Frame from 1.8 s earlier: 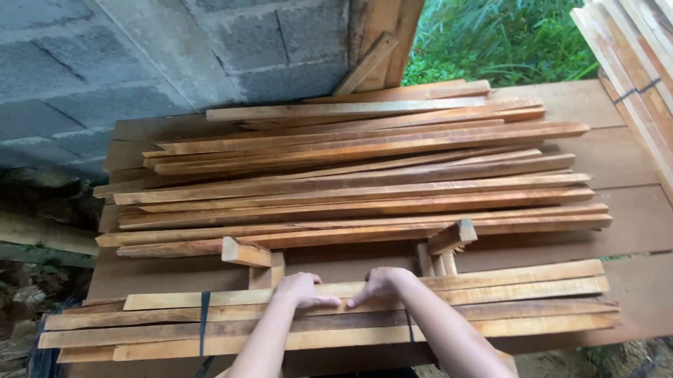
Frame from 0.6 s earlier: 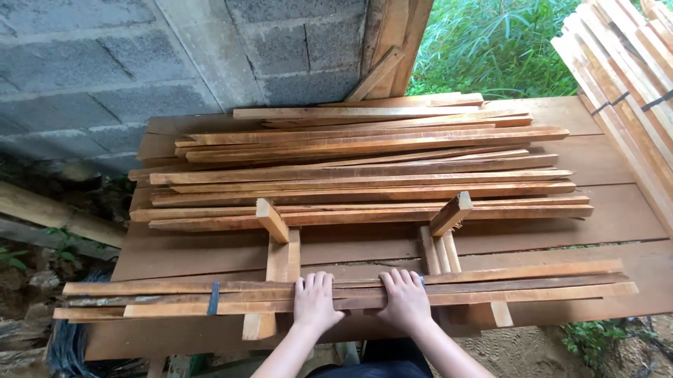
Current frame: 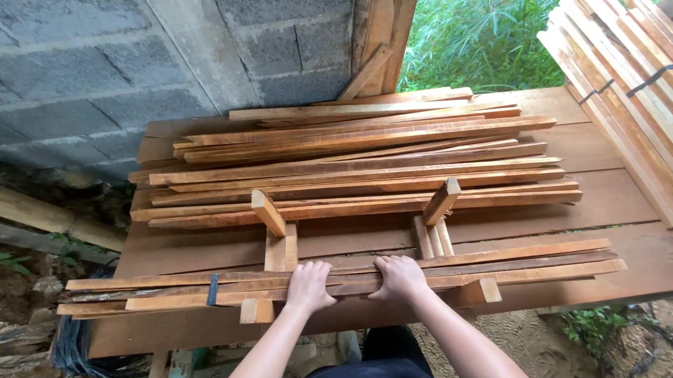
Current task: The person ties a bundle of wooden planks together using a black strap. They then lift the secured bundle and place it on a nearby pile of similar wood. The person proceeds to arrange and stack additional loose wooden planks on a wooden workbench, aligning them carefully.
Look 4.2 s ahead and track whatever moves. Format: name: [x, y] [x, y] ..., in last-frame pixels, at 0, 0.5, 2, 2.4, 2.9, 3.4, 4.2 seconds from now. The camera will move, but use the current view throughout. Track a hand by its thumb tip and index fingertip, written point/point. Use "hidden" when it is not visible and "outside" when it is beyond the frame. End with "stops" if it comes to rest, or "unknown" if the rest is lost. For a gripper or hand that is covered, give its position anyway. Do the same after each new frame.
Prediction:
bundle of wooden planks tied with black straps: [349, 283] [351, 285] [349, 286] [347, 285] [343, 292] [338, 313] [332, 287]
right hand: [371, 300]/[382, 270] [372, 303]/[382, 269] [370, 303]/[381, 268] [353, 280]/[383, 279] [347, 277]/[362, 282] [342, 280]/[354, 303] [336, 263]/[369, 262]

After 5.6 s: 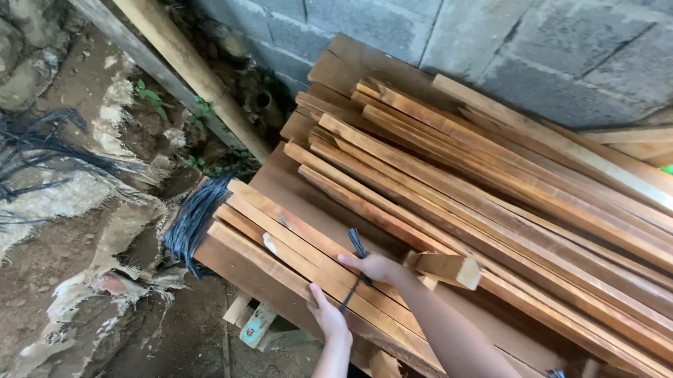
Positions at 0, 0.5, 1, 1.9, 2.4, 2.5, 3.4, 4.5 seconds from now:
bundle of wooden planks tied with black straps: [415, 328] [414, 325] [438, 355] [432, 374] [435, 374] [437, 375] outside [429, 361]
left hand: [312, 286]/[313, 290] [316, 283]/[315, 286] [308, 343]/[319, 348] [406, 355]/[396, 361] [410, 354]/[391, 368] [411, 357]/[394, 366] outside [388, 346]/[376, 341]
right hand: [341, 259]/[358, 273] [340, 260]/[363, 260] [419, 327]/[425, 295] [428, 346]/[442, 333] outside/[529, 368] outside outside [469, 373]/[472, 349]

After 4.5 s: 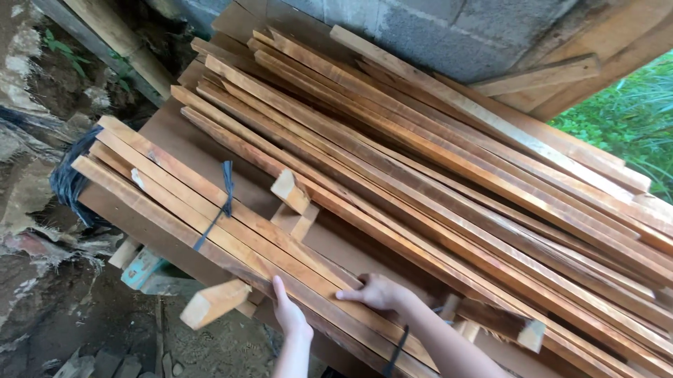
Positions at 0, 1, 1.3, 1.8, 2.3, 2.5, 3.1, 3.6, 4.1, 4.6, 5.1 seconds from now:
bundle of wooden planks tied with black straps: [316, 294] [330, 312] [381, 350] outside outside outside outside outside outside outside outside
left hand: [273, 280]/[276, 282] [280, 301]/[305, 288] [305, 330]/[336, 302] outside/[470, 354] outside outside outside outside outside/[662, 361] outside outside
right hand: [339, 297]/[361, 284] [357, 327]/[387, 300] outside/[447, 337] outside outside outside outside outside outside outside outside

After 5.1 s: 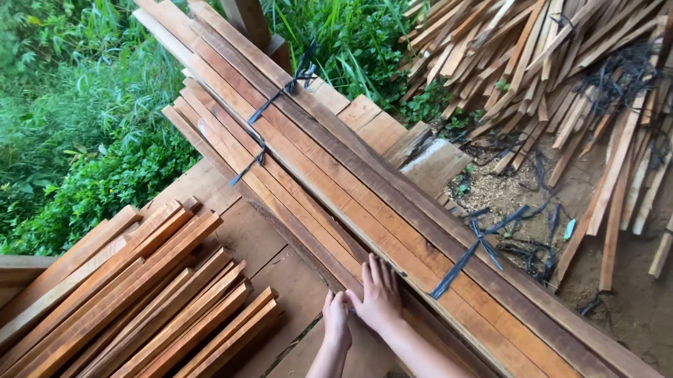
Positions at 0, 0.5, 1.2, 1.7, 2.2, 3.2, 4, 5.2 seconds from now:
bundle of wooden planks tied with black straps: [313, 242] [325, 247] [344, 248] [351, 258] [364, 267] [385, 292] [379, 293] [364, 285]
left hand: [343, 295]/[345, 291] [344, 302]/[343, 295] [407, 335]/[422, 341] [411, 340]/[418, 342] [433, 353]/[436, 352] outside/[454, 374] [365, 325]/[362, 326] [353, 294]/[352, 292]
right hand: [350, 292]/[368, 260] [386, 335]/[411, 298] [425, 369]/[433, 306] [429, 375]/[435, 312] outside/[455, 325] outside/[484, 354] outside/[436, 333] [371, 336]/[390, 283]

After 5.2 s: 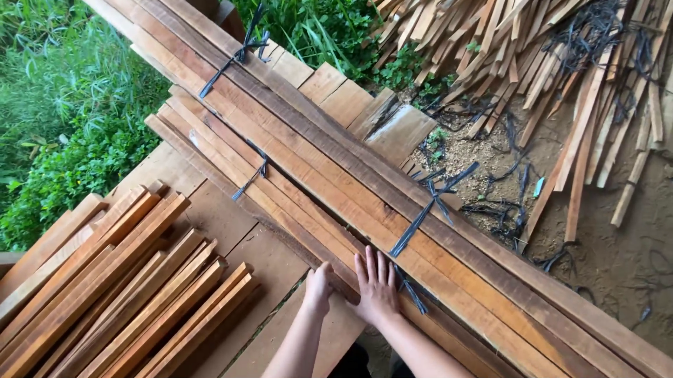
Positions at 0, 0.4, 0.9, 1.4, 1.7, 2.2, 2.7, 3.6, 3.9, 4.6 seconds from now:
bundle of wooden planks tied with black straps: [339, 257] [338, 258] [341, 222] stops
left hand: [329, 266]/[328, 265] [322, 277]/[309, 267] [311, 310]/[291, 299] [257, 371]/[259, 358] outside outside outside outside outside outside
right hand: [345, 303]/[362, 252] [345, 305]/[360, 254] [356, 310]/[365, 267] [316, 345]/[321, 296] outside/[235, 349] outside outside outside outside outside

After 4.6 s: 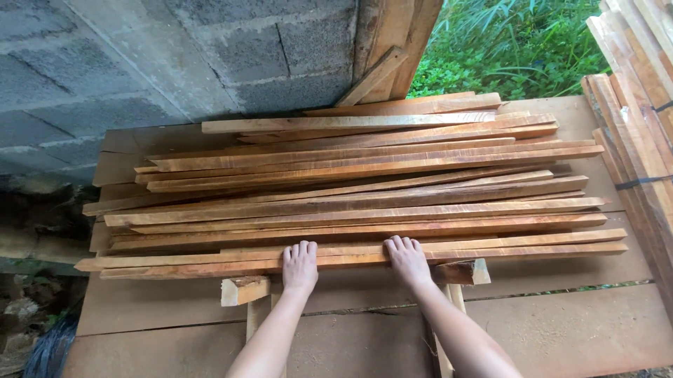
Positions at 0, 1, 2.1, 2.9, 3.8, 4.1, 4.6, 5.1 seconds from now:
long reddish wooden plank: [357, 259] [355, 251] [359, 300] [356, 289] [371, 335] stops
pale wooden plank with pointed end: [350, 251] [360, 216] stops
left hand: [308, 261]/[311, 245] [299, 271]/[301, 245] [325, 318]/[318, 292] [327, 304]/[316, 284] [340, 357]/[322, 332] [343, 370]/[322, 336] stops
right hand: [391, 261]/[389, 239] [403, 262]/[399, 237] [379, 311]/[378, 292] [372, 300]/[374, 281] [383, 351]/[387, 326] [410, 357]/[416, 328] [415, 365]/[419, 330] [411, 357]/[416, 327]

